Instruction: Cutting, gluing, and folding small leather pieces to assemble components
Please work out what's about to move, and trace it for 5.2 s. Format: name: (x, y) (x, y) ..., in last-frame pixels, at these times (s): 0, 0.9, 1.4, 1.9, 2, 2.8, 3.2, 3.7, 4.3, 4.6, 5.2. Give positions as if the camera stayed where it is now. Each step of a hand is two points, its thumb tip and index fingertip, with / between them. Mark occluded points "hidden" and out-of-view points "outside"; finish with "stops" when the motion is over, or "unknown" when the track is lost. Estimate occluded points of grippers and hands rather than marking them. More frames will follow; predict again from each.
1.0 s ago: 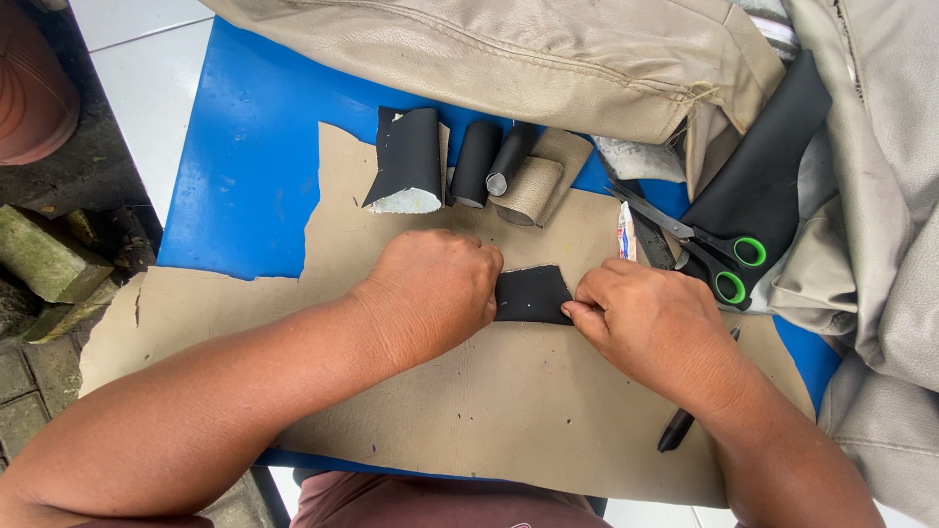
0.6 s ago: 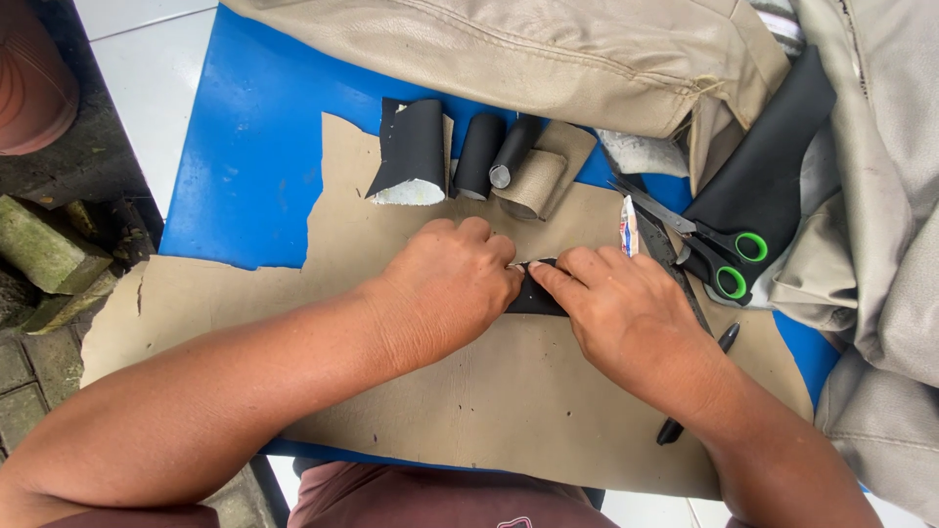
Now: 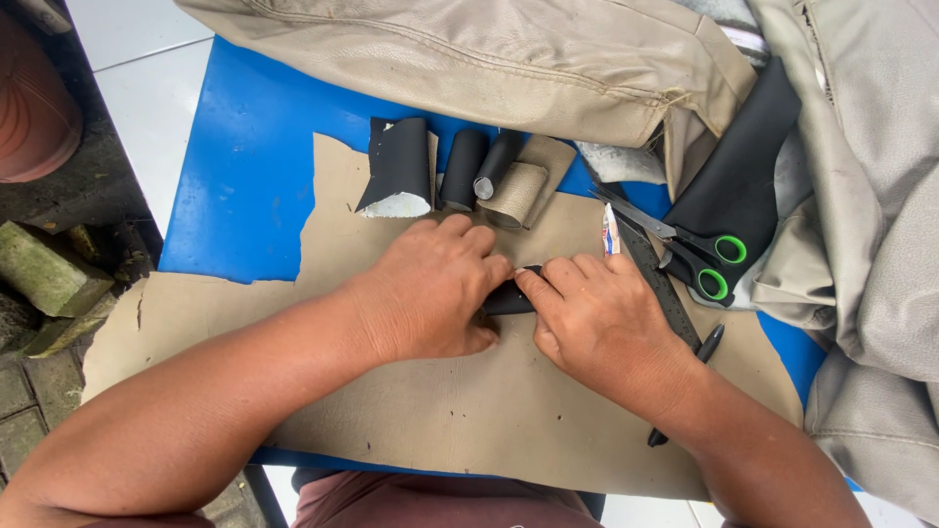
small black leather piece: (509, 295) (555, 250) (540, 276) (546, 271) (537, 282) (545, 266) (542, 276) (544, 258) (557, 244) (555, 261) (545, 282)
left hand: (487, 340)/(487, 278) (527, 286)/(512, 300) (531, 281)/(528, 284) (538, 275)/(526, 275) (547, 275)/(532, 269) (553, 306)/(537, 299) (547, 291)/(546, 287) (528, 256)/(528, 243) (527, 261)/(515, 258) (532, 281)/(518, 280) (532, 280)/(531, 277)
right hand: (540, 309)/(526, 282) (566, 278)/(560, 270) (542, 297)/(532, 286) (546, 290)/(557, 282) (545, 298)/(557, 294) (545, 294)/(549, 277) (566, 271)/(571, 282) (556, 279)/(553, 277) (558, 285)/(579, 208) (560, 290)/(576, 228) (556, 281)/(558, 270)

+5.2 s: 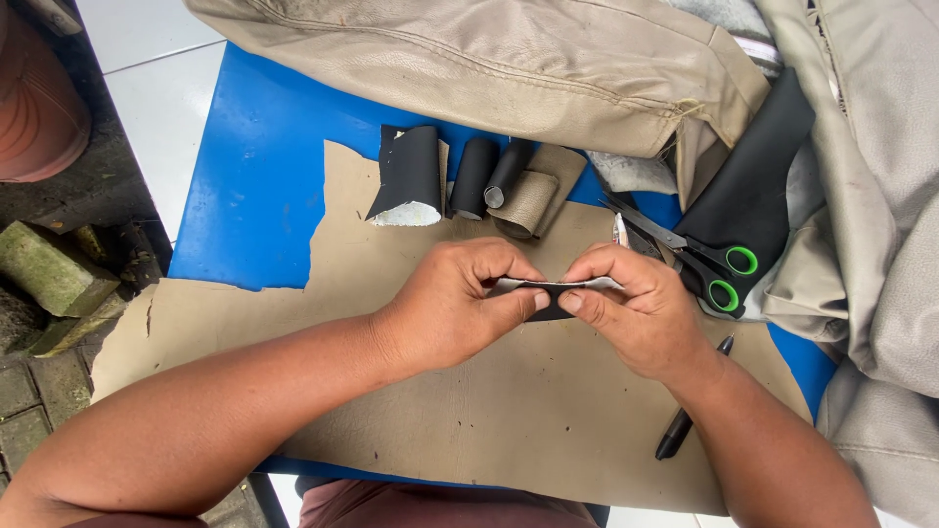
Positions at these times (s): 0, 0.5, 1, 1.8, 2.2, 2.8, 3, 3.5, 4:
small black leather piece: (553, 296) (545, 298) (596, 193) (548, 192) stops
large black leather sheet with grey backing: (753, 185) (753, 185) (753, 185) (765, 158) (802, 170) (559, 293) (569, 287) (600, 368) (531, 392)
left hand: (541, 294)/(540, 291) (538, 318)/(534, 305) (521, 259)/(521, 252) (533, 342)/(540, 322) (534, 335)/(543, 315) (510, 271)/(511, 248) (486, 271)/(482, 264) (499, 357)/(503, 304) (549, 407)/(581, 393)
right hand: (564, 294)/(566, 284) (562, 301)/(572, 288) (608, 212)/(607, 195) (697, 215)/(713, 208) (817, 171)/(840, 151) (602, 298)/(593, 290) (635, 309)/(634, 246) (714, 260)/(726, 231) (600, 358)/(598, 331)

